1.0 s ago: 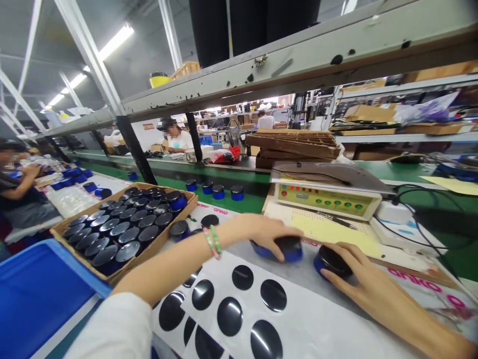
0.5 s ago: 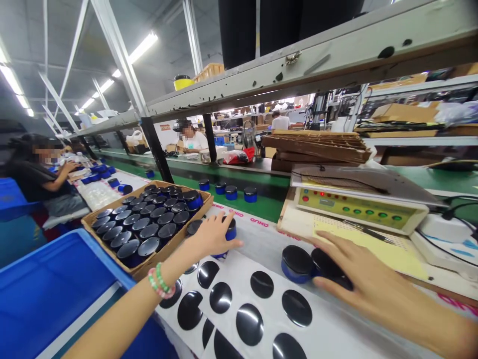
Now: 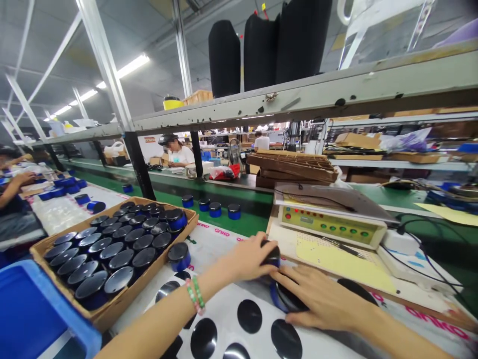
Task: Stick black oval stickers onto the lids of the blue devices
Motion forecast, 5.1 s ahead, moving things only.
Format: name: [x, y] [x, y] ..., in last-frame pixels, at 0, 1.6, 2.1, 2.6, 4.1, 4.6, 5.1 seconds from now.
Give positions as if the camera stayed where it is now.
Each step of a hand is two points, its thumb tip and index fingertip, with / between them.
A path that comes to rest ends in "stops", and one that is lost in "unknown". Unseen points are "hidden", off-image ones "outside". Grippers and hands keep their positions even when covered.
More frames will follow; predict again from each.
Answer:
blue device with black lid: [356, 295] [356, 295] [356, 295] [356, 295] [356, 295] [356, 295] outside
blue device with black lid: [288, 295] hidden hidden [320, 298] stops
blue device with black lid: [270, 256] hidden hidden [287, 293] stops
white sticker backing sheet: [329, 347] [329, 347] [329, 347] [329, 347] [329, 347] outside outside
left hand: [272, 269]/[272, 244] [128, 200]/[123, 195] [119, 206]/[113, 202] [140, 196]/[135, 188] outside outside/[305, 357] outside

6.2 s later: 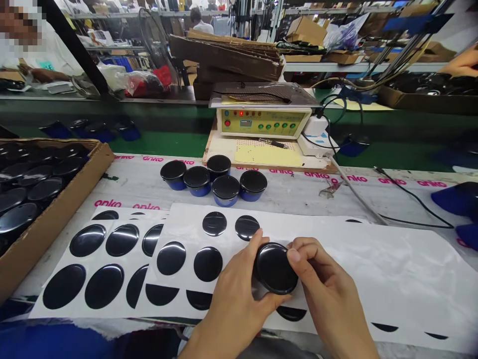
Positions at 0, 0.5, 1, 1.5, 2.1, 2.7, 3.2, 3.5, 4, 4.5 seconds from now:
blue device with black lid: [272, 267] [279, 269] [277, 269] [275, 269] [275, 270] [272, 255] [213, 173] [178, 124] stops
blue device with black lid: [253, 185] [253, 185] [253, 185] [253, 185] [253, 185] [253, 185] [253, 185] [248, 169] [217, 228] [269, 273]
black oval sticker: [276, 268] [312, 277] [325, 275] [283, 270] [281, 268] [275, 252] [210, 164] [178, 119] stops
black oval sticker: [247, 227] [247, 227] [247, 227] [247, 227] [247, 227] [247, 227] [249, 229] [247, 230] [251, 244] [290, 263]
left hand: [280, 292]/[262, 230] [310, 321]/[306, 278] [278, 298]/[259, 235] [280, 294]/[259, 230] [281, 292]/[259, 231] [266, 262]/[285, 227] [238, 134]/[236, 129] [254, 191]/[259, 158] [210, 231]/[197, 220] [272, 301]/[255, 239]
right hand: [292, 251]/[295, 266] [322, 252]/[318, 269] [327, 252]/[326, 270] [295, 252]/[296, 268] [294, 255]/[298, 273] [306, 244]/[319, 256] [262, 241]/[246, 235] [256, 238]/[238, 232] [257, 243]/[249, 250] [308, 266]/[314, 280]

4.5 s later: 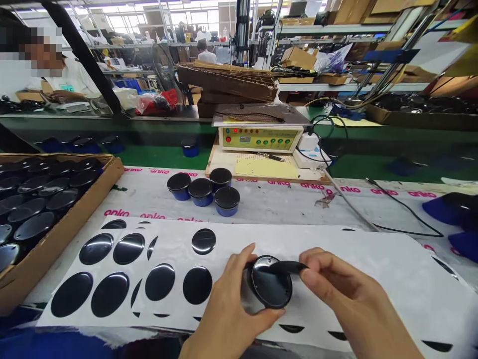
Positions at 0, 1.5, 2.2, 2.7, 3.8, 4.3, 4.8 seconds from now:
blue device with black lid: [269, 281] [266, 280] [266, 279] [197, 138] [173, 148] stops
blue device with black lid: [227, 200] [227, 200] [227, 200] [227, 200] [179, 234] [256, 287] [268, 285]
black oval sticker: [286, 267] [268, 278] [269, 278] [196, 133] [172, 144] stops
black oval sticker: [197, 285] [197, 285] [197, 285] [197, 285] [195, 289] [295, 289] [271, 285]
left hand: [272, 308]/[255, 246] [272, 305]/[257, 248] [272, 303]/[275, 254] [217, 147]/[210, 136] [168, 233]/[187, 225] [266, 311]/[248, 250] [283, 317]/[263, 257]
right hand: [302, 269]/[309, 284] [283, 267]/[287, 282] [284, 269]/[290, 281] [318, 255]/[327, 266] [204, 285]/[201, 278] [311, 283]/[314, 264] [289, 266]/[289, 285]

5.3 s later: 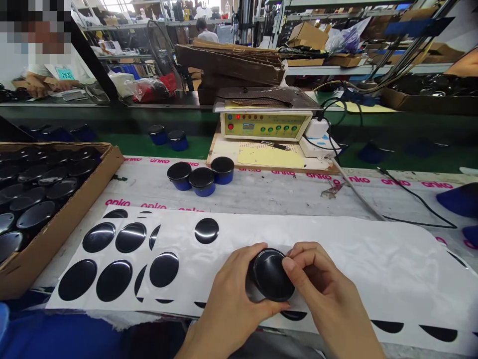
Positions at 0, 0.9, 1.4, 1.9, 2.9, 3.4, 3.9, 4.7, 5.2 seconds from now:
blue device with black lid: [270, 275] [273, 285] [224, 213] [170, 136] stops
blue device with black lid: [222, 170] [222, 170] [222, 170] [180, 224] [261, 271] [264, 269] stops
black oval sticker: [273, 274] [275, 284] [223, 209] [169, 130] stops
black oval sticker: [206, 230] [206, 230] [206, 230] [206, 230] [310, 266] [267, 268] stops
white sticker backing sheet: [308, 272] [308, 272] [306, 265] [305, 258] [310, 269] stops
left hand: [284, 303]/[264, 247] [275, 297]/[285, 252] [216, 128]/[213, 125] [168, 205]/[178, 188] [264, 295]/[250, 229] [271, 290]/[250, 228] [272, 289]/[252, 228] [272, 285]/[250, 231] [265, 290]/[280, 254]
right hand: [288, 257]/[291, 272] [317, 229]/[340, 250] unknown

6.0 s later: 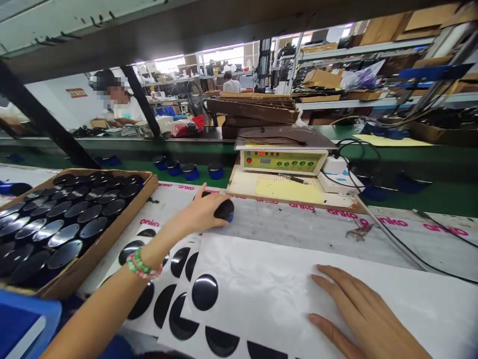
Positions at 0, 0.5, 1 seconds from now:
blue device with black lid: [223, 210] [196, 233] [259, 308]
black oval sticker: [205, 291] [197, 297] hidden
white sticker backing sheet: [329, 304] [318, 322] [318, 322]
left hand: [231, 219]/[229, 195] [184, 226]/[196, 230] [260, 327]/[248, 259]
right hand: [310, 321]/[306, 283] [198, 297]/[202, 282] unknown

